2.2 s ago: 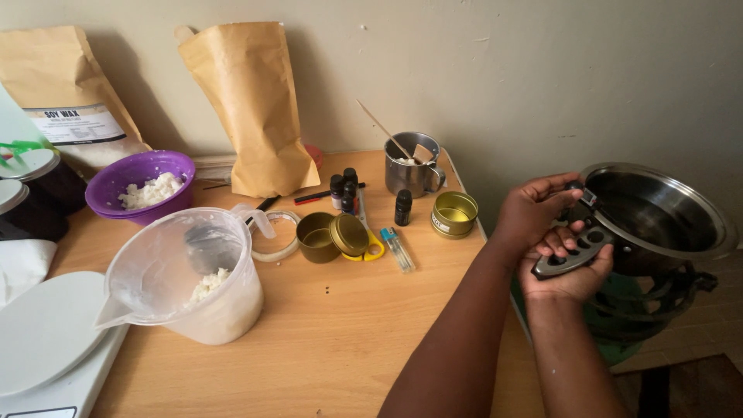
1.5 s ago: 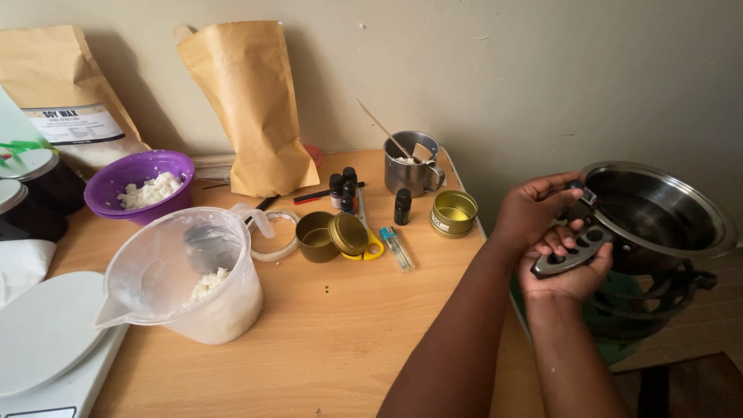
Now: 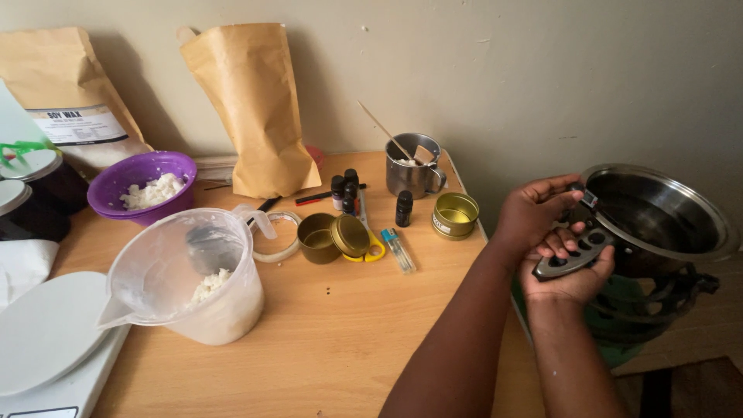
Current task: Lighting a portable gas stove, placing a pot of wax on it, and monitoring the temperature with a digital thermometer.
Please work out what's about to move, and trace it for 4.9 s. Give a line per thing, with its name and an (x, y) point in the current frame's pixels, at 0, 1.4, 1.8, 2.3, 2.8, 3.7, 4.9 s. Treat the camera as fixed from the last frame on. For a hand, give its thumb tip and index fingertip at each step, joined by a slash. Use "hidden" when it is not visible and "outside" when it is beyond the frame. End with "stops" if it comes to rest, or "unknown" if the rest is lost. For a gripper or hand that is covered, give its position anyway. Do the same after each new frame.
digital probe thermometer: (589, 199) (583, 195) (584, 196) (585, 196) (584, 196) (585, 196) (558, 193)
left hand: (580, 194)/(583, 180) (573, 192)/(575, 179) (575, 192)/(574, 180) (574, 193)/(575, 181) (575, 191)/(574, 180) (574, 192)/(574, 180) (544, 198)/(534, 198)

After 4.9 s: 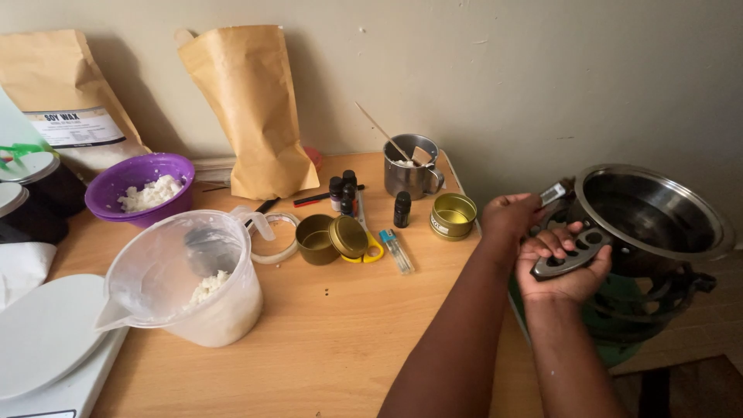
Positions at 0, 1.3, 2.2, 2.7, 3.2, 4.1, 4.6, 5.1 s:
digital probe thermometer: (555, 193) (513, 165) (511, 171) (508, 170) (560, 169) (582, 199) (584, 203) (584, 204)
left hand: (541, 198)/(532, 198) (541, 181)/(531, 170) (545, 181)/(538, 170) (541, 179)/(529, 171) (553, 178)/(552, 166) (579, 188)/(575, 189) (581, 196)/(580, 191) (582, 200)/(580, 190)

